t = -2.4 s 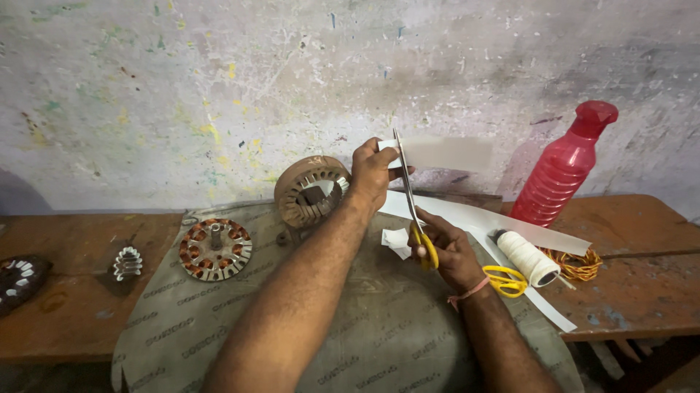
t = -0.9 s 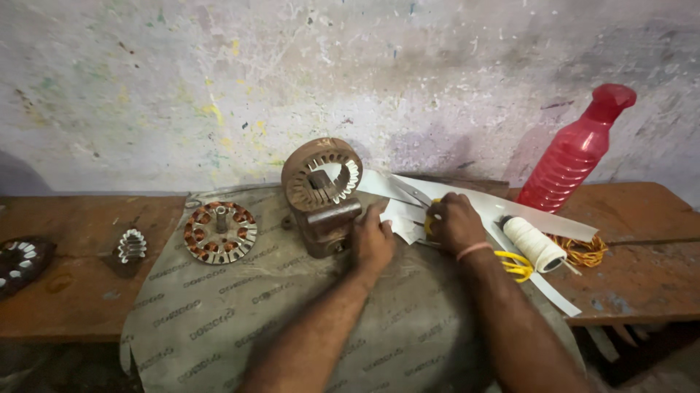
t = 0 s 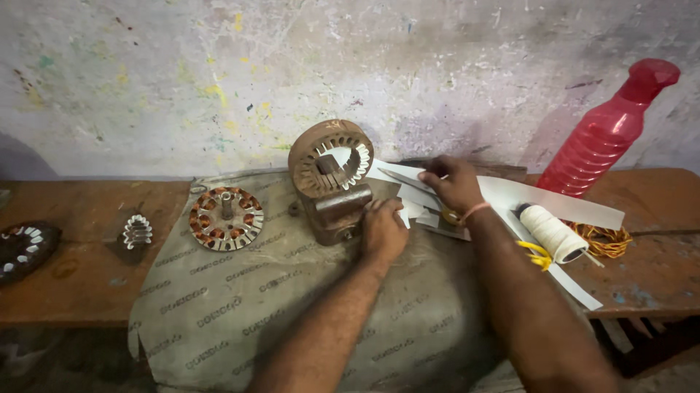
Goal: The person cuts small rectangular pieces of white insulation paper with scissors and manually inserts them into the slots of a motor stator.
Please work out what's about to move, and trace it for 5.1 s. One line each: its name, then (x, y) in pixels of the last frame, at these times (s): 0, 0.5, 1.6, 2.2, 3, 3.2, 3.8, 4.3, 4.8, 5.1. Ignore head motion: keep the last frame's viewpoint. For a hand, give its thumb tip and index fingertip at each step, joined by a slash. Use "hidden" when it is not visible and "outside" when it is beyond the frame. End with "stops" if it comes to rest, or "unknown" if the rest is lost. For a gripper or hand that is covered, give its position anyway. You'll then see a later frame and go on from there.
yellow-handled scissors with bright steel blades: (512, 248) (512, 248) (512, 248) (500, 246) (490, 231) (501, 239) (512, 243) (499, 231) (474, 218) (474, 209)
left hand: (395, 213)/(401, 207) (399, 217)/(401, 206) (398, 222)/(401, 214) (395, 222)/(400, 221) (395, 234)/(400, 226) (395, 239)/(401, 224) (397, 238)/(399, 230) (406, 234)/(401, 224) (411, 222)/(396, 214) (408, 235)/(398, 231)
right hand: (421, 177)/(428, 172) (418, 219)/(415, 208) (407, 221)/(409, 220) (408, 223)/(410, 221) (423, 225)/(419, 224) (410, 203)/(406, 194) (439, 226)/(446, 217) (438, 218)/(435, 213) (415, 221)/(423, 214) (416, 210)/(418, 205)

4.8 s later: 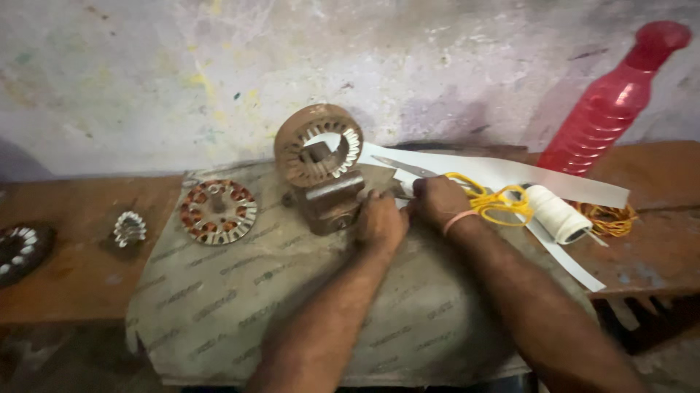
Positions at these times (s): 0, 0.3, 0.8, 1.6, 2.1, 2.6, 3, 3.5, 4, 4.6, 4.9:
yellow-handled scissors with bright steel blades: (472, 201) (473, 192) (468, 200) (471, 214) (466, 216) (477, 232) stops
left hand: (407, 207)/(392, 200) (404, 222)/(394, 217) (401, 225)/(394, 216) (401, 226)/(396, 218) (404, 226)/(392, 210) (391, 217)/(385, 170) (396, 223)/(394, 175) (396, 211)/(395, 176) (402, 188)/(403, 184) (397, 200)/(393, 195) (396, 202)/(396, 188)
right hand: (411, 206)/(420, 199) (412, 195)/(414, 190) (410, 202)/(408, 196) (412, 201)/(412, 198) (402, 211)/(406, 198) (404, 215)/(399, 207) (406, 214)/(402, 209) (412, 227)/(409, 220) (414, 217)/(415, 207) (405, 198)/(401, 187) (403, 196)/(400, 191)

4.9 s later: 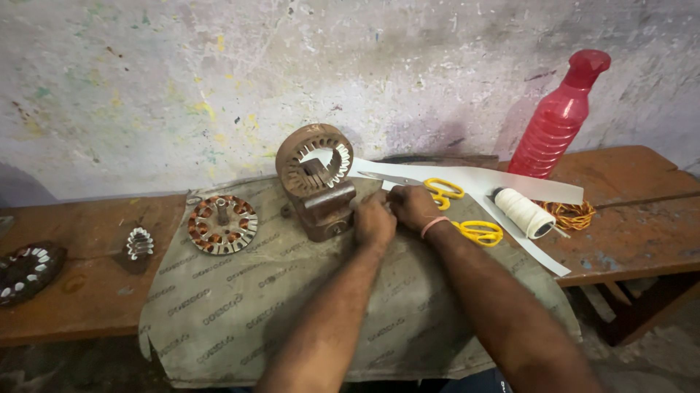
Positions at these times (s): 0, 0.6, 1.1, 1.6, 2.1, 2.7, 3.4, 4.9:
yellow-handled scissors with bright steel blades: (454, 227) (454, 227) (457, 227) (464, 222) (466, 218) (462, 221) (463, 233) (454, 215)
small piece of white insulation paper: (388, 204) (391, 206) (391, 213) (393, 215) (396, 216) (396, 217) (393, 217) (391, 210)
left hand: (385, 208)/(385, 195) (388, 209)/(385, 202) (383, 210)/(383, 202) (383, 211)/(384, 206) (384, 205)/(387, 205) (385, 206)/(384, 201) (384, 220)/(385, 213) (391, 228)/(388, 213)
right hand: (392, 202)/(389, 198) (395, 207)/(389, 201) (394, 207)/(391, 206) (395, 211)/(391, 209) (400, 210)/(393, 208) (407, 218)/(400, 214) (421, 228)/(408, 218) (392, 210)/(402, 205)

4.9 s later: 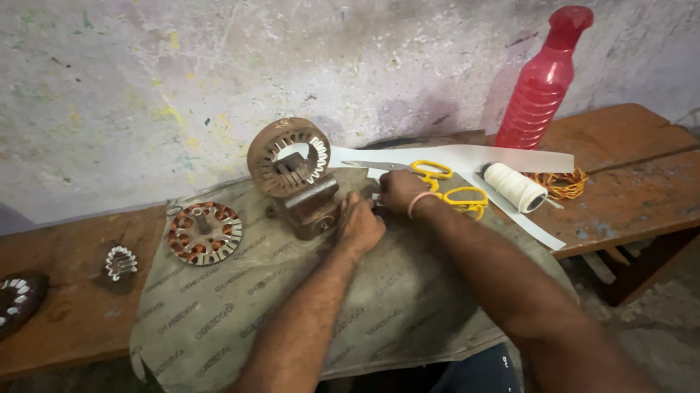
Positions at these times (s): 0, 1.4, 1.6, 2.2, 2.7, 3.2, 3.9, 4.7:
small piece of white insulation paper: (376, 199) (377, 196) (379, 197) (380, 193) (379, 194) (383, 196) (393, 190) (391, 190)
left hand: (377, 217)/(374, 202) (378, 214)/(373, 201) (380, 213)/(370, 205) (374, 210)/(371, 173) (374, 212)/(373, 181) (374, 206)/(376, 188) (382, 193)/(386, 191) (388, 186)/(387, 182)
right hand: (378, 198)/(387, 193) (380, 199)/(387, 186) (382, 203)/(382, 190) (387, 201)/(380, 196) (387, 208)/(384, 204) (394, 203)/(396, 199) (399, 187)/(402, 182) (398, 199)/(395, 182)

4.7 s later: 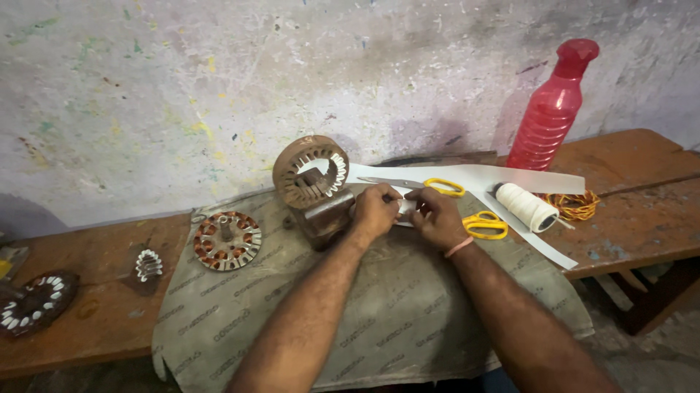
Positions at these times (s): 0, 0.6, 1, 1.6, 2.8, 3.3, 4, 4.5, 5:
small piece of white insulation paper: (405, 205) (400, 204) (403, 206) (406, 212) (345, 201) (329, 196) (324, 201) stops
left hand: (402, 201)/(401, 197) (390, 203)/(392, 200) (392, 201)/(390, 198) (396, 210)/(398, 206) (281, 190)/(282, 187) (284, 195)/(297, 184) stops
right hand: (411, 214)/(409, 198) (403, 213)/(400, 200) (411, 205)/(413, 203) (417, 210)/(422, 209) (345, 210)/(350, 196) (332, 201)/(336, 200) (322, 204)/(327, 198) (322, 207)/(334, 205) (319, 202)/(323, 196)

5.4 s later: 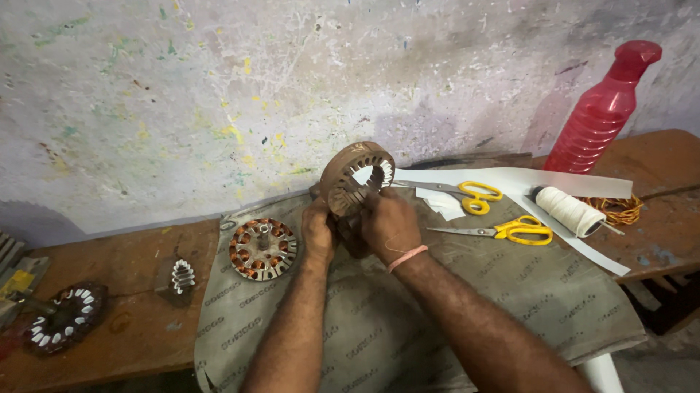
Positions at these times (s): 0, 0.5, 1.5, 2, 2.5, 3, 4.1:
left hand: (325, 204)/(339, 189) (308, 203)/(337, 180) (348, 209)/(355, 190) (353, 211)/(355, 190) (357, 210)/(355, 189) (312, 201)/(336, 180) (355, 185)/(358, 173)
right hand: (367, 208)/(367, 205) (373, 221)/(385, 216) (374, 204)/(376, 205) (390, 226)/(377, 204) (396, 224)/(378, 201) (393, 232)/(381, 206) (389, 222)/(373, 202)

